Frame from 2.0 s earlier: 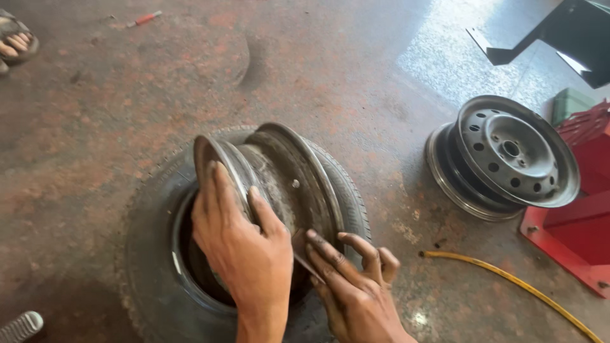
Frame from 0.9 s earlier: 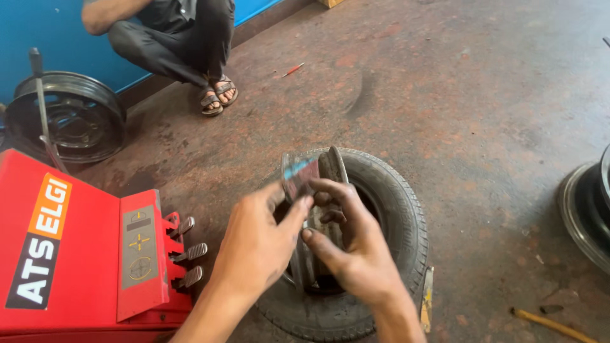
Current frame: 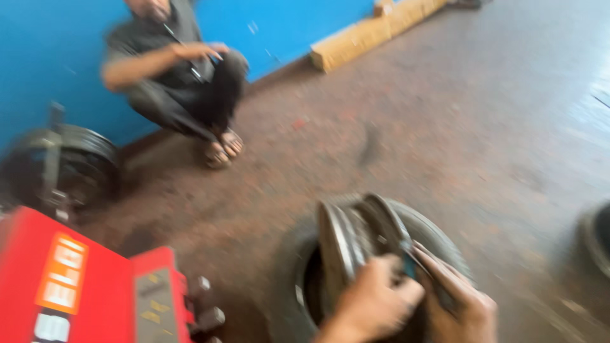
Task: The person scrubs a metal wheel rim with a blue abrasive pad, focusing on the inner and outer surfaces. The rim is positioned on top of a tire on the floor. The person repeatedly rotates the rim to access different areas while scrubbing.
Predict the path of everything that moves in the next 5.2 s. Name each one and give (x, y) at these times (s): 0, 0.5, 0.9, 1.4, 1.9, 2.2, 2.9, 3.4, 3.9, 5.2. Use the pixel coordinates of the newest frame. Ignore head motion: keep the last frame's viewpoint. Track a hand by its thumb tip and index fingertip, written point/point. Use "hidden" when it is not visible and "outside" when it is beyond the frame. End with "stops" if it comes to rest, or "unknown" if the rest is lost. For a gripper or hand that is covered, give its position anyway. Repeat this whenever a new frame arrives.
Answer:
dirty steel wheel rim: (362, 252) (362, 252) (362, 252) (379, 265) (370, 264) (371, 262) (372, 273) (344, 254) (362, 260) (357, 262)
blue and brown abrasive pad: (412, 267) (419, 281) (436, 280) (464, 278) (381, 220) (394, 261) (394, 278) (360, 216) (379, 266) (358, 209)
left hand: (413, 283)/(404, 277) (420, 294)/(421, 291) (411, 248)/(401, 287) (364, 213)/(338, 189) (354, 219)/(330, 194) (354, 226)/(332, 202) (368, 232)/(351, 206) (327, 203)/(305, 185) (336, 212)/(318, 193) (333, 211)/(318, 191)
right hand: (423, 271)/(424, 249) (428, 281)/(428, 257) (445, 286)/(445, 264) (453, 283)/(450, 256) (397, 251)/(393, 223) (406, 291)/(404, 259) (398, 301)/(407, 277) (372, 250)/(374, 224) (381, 279)/(383, 252) (370, 233)/(367, 214)

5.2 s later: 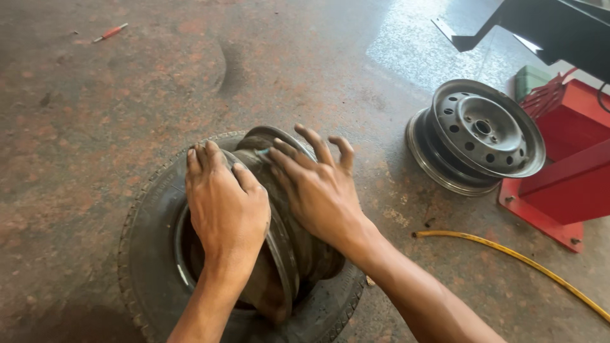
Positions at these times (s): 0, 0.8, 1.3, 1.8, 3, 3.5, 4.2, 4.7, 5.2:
blue and brown abrasive pad: (267, 157) (267, 162) (289, 210) (264, 184) (265, 183) (297, 232) (283, 187) (352, 247) (325, 222)
left hand: (237, 165)/(205, 142) (233, 167)/(202, 145) (234, 164)/(204, 142) (233, 163)/(206, 142) (229, 161)/(206, 143) (226, 158)/(209, 143) (224, 158)/(208, 143) (228, 166)/(211, 152) (227, 160)/(214, 145)
right hand: (286, 183)/(277, 161) (284, 180)/(278, 156) (300, 225)/(291, 199) (290, 220)/(282, 189) (283, 207)/(275, 182) (323, 259)/(302, 226) (301, 215)/(291, 185) (363, 279)/(357, 243) (325, 229)/(340, 217)

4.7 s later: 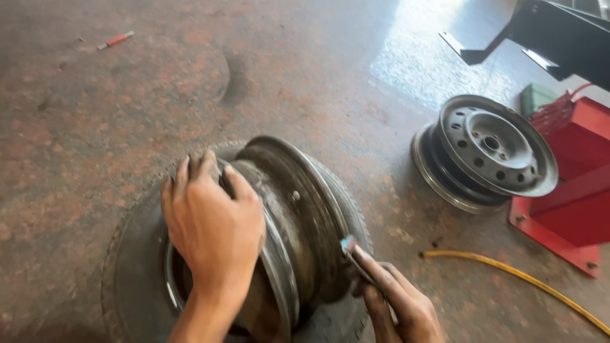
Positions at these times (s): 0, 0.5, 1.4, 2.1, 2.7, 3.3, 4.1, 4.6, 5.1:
dirty steel wheel rim: (272, 233) (271, 227) (272, 230) (272, 229) (276, 234) (270, 230) (267, 233) (272, 236) (251, 229)
blue and brown abrasive pad: (353, 253) (323, 231) (313, 230) (302, 222) (347, 275) (374, 277) (304, 240) (320, 250) (379, 247)
left hand: (225, 167)/(208, 152) (225, 161)/(211, 145) (228, 164)/(212, 149) (235, 166)/(217, 149) (235, 164)/(224, 149) (330, 233)/(291, 169) (245, 172)/(199, 146) (247, 178)/(217, 152) (275, 181)/(261, 155)
right hand: (363, 287)/(358, 249) (326, 235)/(341, 222) (300, 208)/(316, 214) (295, 196)/(308, 197) (339, 251)/(351, 266) (368, 251)/(363, 248) (299, 211)/(317, 210) (315, 234)/(333, 239) (381, 230)/(385, 240)

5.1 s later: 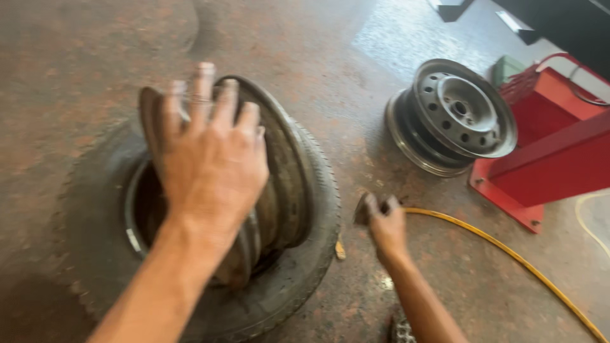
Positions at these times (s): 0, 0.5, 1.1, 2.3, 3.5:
dirty steel wheel rim: (234, 176) (272, 184) (255, 179) (252, 179) (245, 177)
blue and brown abrasive pad: (364, 210) (401, 263) (401, 263) (401, 263) hidden
yellow-handled scraping tool: (340, 250) (367, 242) (350, 182) (286, 148) (276, 137)
left hand: (260, 127)/(247, 102) (258, 118)/(247, 95) (239, 114)/(226, 85) (243, 121)/(229, 86) (234, 120)/(214, 86)
right hand: (368, 198)/(372, 209) (358, 250)/(371, 237) (354, 199)/(349, 181) (306, 193)/(303, 141) (302, 178)/(279, 128)

